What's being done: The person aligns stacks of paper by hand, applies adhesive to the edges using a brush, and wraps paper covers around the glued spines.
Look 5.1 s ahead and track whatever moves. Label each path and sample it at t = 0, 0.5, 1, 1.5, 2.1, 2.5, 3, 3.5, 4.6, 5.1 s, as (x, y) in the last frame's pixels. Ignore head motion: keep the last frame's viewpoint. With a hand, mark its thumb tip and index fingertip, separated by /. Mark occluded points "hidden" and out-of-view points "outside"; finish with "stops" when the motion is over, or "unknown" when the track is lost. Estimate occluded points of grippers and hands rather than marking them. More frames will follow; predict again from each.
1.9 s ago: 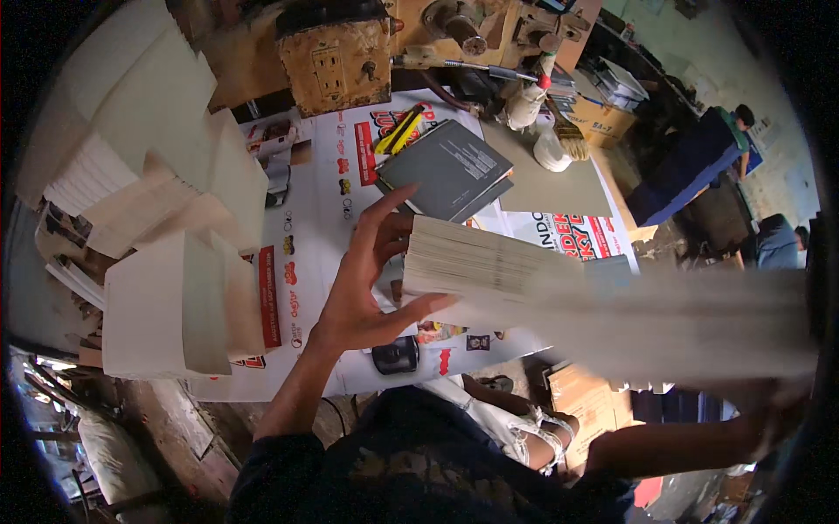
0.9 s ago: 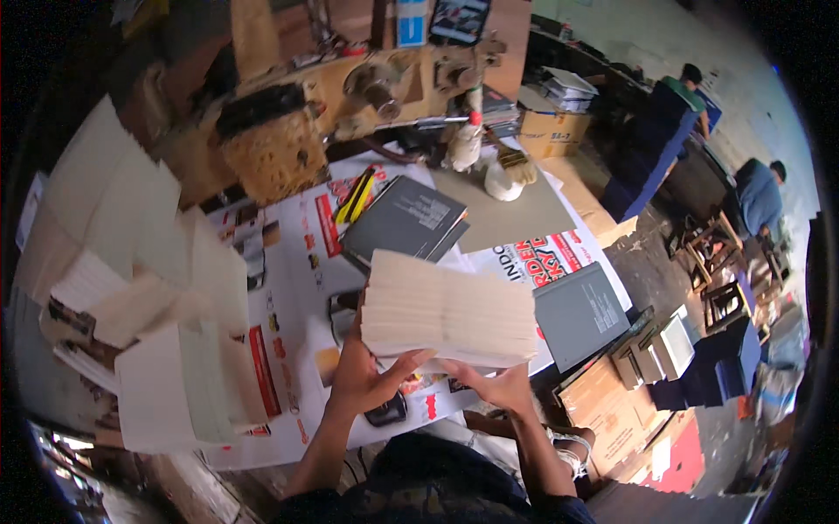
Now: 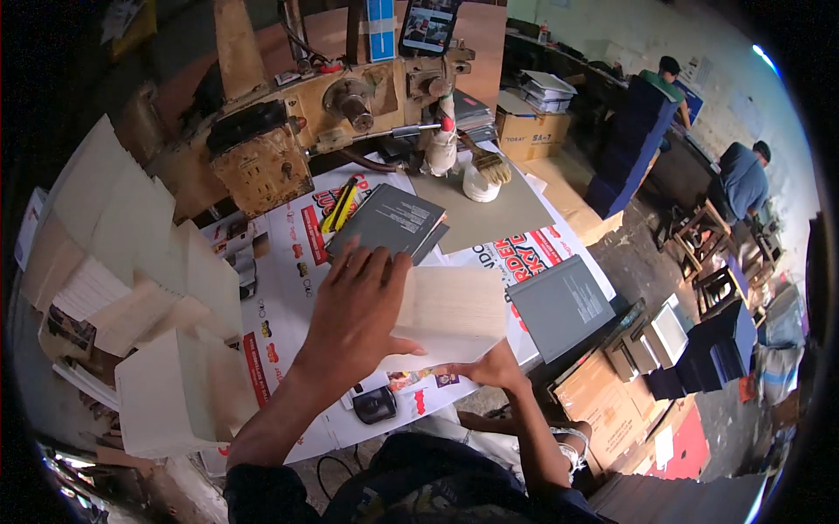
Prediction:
thick stack of cream paper: (439, 314) (415, 356) (416, 357) (419, 359) (415, 357) (417, 359) (417, 357) (409, 405) (393, 341) (395, 340)
left hand: (414, 345)/(400, 267) (395, 375)/(375, 351) (398, 375)/(379, 348) (395, 378)/(378, 356) (396, 375)/(372, 350) (395, 378)/(369, 351) (393, 374)/(378, 357) (382, 413)/(369, 386) (375, 395)/(351, 350) (380, 398)/(358, 360)
right hand: (443, 371)/(455, 319) (465, 304)/(471, 280) (466, 21)/outside (467, 16)/outside (456, 41)/(450, 25) (444, 35)/(439, 15) (530, 233)/(525, 248) (471, 426)/(453, 412) (439, 379)/(442, 316) (441, 378)/(444, 323)

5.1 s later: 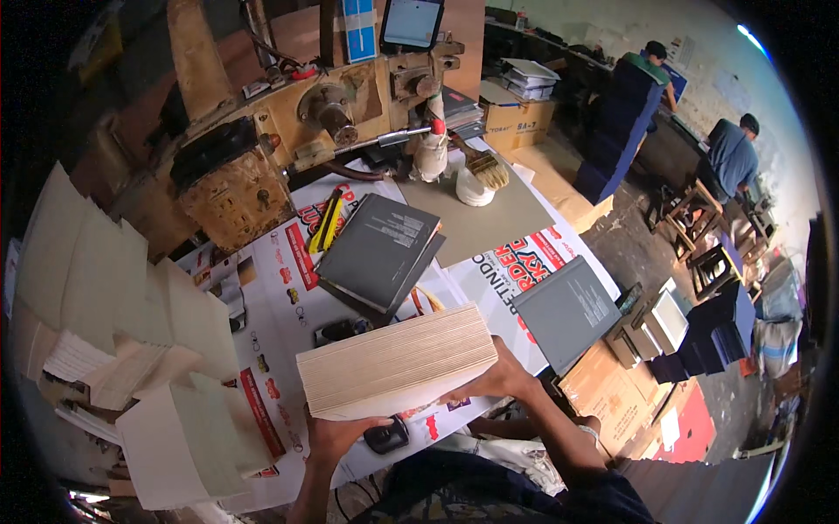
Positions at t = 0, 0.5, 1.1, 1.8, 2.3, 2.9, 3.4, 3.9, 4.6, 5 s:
thick stack of cream paper: (397, 364) (395, 380) (384, 391) (428, 366) (454, 371) (425, 388) (421, 389) (425, 384) (431, 387) (408, 389)
left hand: (388, 424)/(360, 386) (386, 431)/(353, 396) (387, 430)/(354, 385) (402, 420)/(332, 333) (411, 419)/(356, 356) (422, 433)/(348, 366) (437, 427)/(336, 367) (425, 428)/(334, 376) (411, 423)/(324, 368) (401, 465)/(361, 352)
right hand: (450, 401)/(447, 342) (453, 406)/(453, 341) (434, 386)/(396, 326) (435, 414)/(444, 375) (488, 405)/(490, 375) (466, 422)/(486, 360) (452, 416)/(500, 330) (443, 421)/(463, 355) (464, 415)/(464, 382) (437, 416)/(448, 360)

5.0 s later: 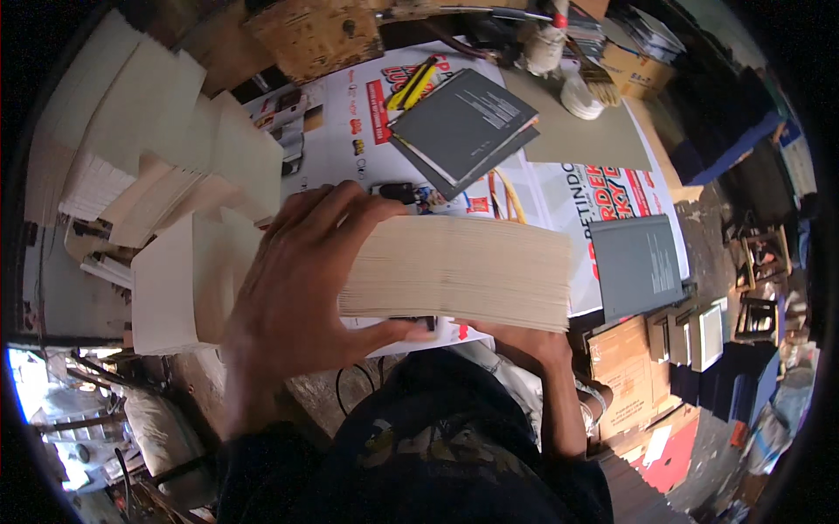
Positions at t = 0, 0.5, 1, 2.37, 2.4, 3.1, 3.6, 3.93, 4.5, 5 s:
thick stack of cream paper: (452, 272) (411, 268) (427, 270) (450, 273) (449, 274) (447, 263) (629, 237) (641, 250) (632, 240) (632, 242)
left hand: (416, 359)/(414, 202) (381, 305)/(365, 222) (394, 308)/(372, 223) (418, 318)/(408, 288) (417, 318)/(407, 288) (422, 327)/(417, 294) (599, 247)/(580, 232) (625, 269)/(593, 252) (627, 268)/(592, 247) (623, 269)/(587, 223)
right hand: (470, 317)/(502, 259) (448, 325)/(483, 254) (452, 324)/(492, 272) (508, 317)/(537, 255) (509, 317)/(539, 254) (512, 326)/(539, 265) (676, 253)/(672, 254) (679, 259)/(669, 259) (668, 247)/(661, 242) (670, 250)/(663, 239)

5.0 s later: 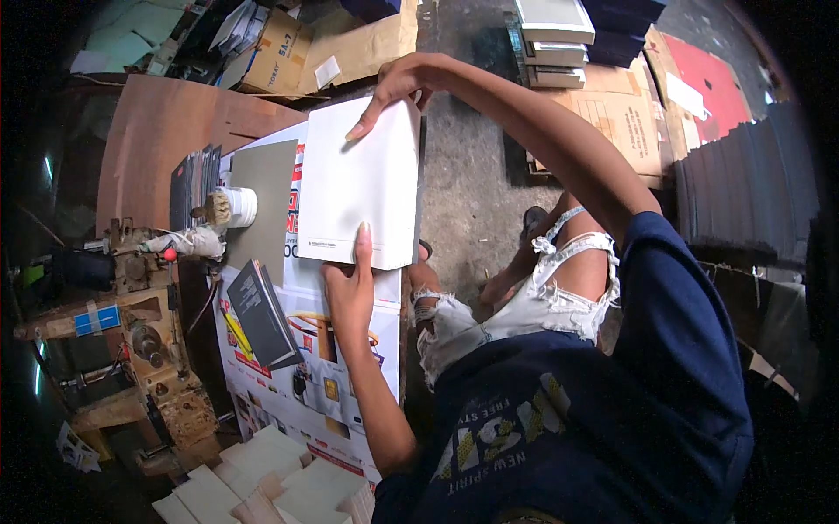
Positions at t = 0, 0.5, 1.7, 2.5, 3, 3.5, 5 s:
wide glue brush: (214, 208) (214, 208) (214, 208) (214, 208) (214, 208) (214, 208) (183, 187)
white plastic glue cup: (239, 207) (239, 207) (239, 207) (239, 207) (239, 207) (239, 207) (253, 181)
left hand: (363, 228)/(334, 240) (371, 230)/(323, 194) (379, 150)/(340, 137) (216, 203)/(197, 181) unknown
right hand: (360, 141)/(382, 113) (366, 72)/(399, 56) (419, 218)/(453, 160) unknown

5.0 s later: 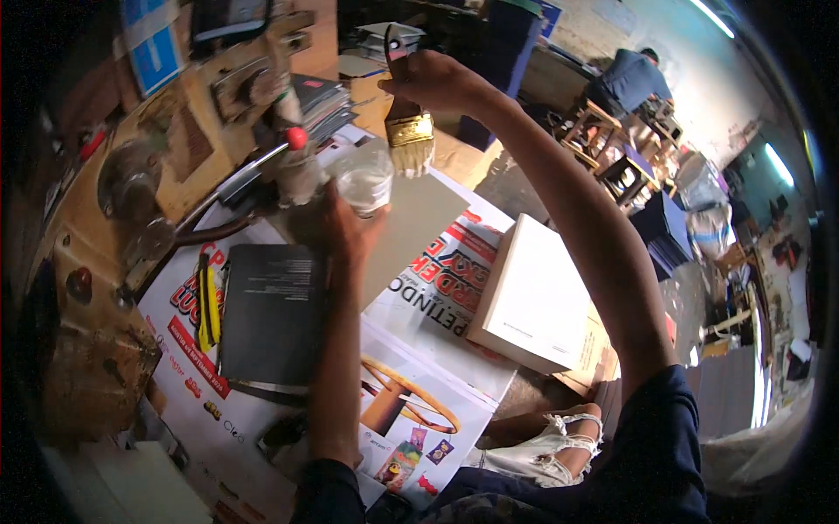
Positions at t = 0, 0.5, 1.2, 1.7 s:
wide glue brush: (406, 118) (653, 309) (581, 343) (605, 325)
left hand: (387, 208)/(342, 177) (523, 236)/(522, 216) (553, 263)/(569, 248) (559, 260)/(569, 247)
right hand: (376, 90)/(393, 89) (681, 316)/(679, 303) (591, 349)/(593, 336) (614, 331)/(618, 320)

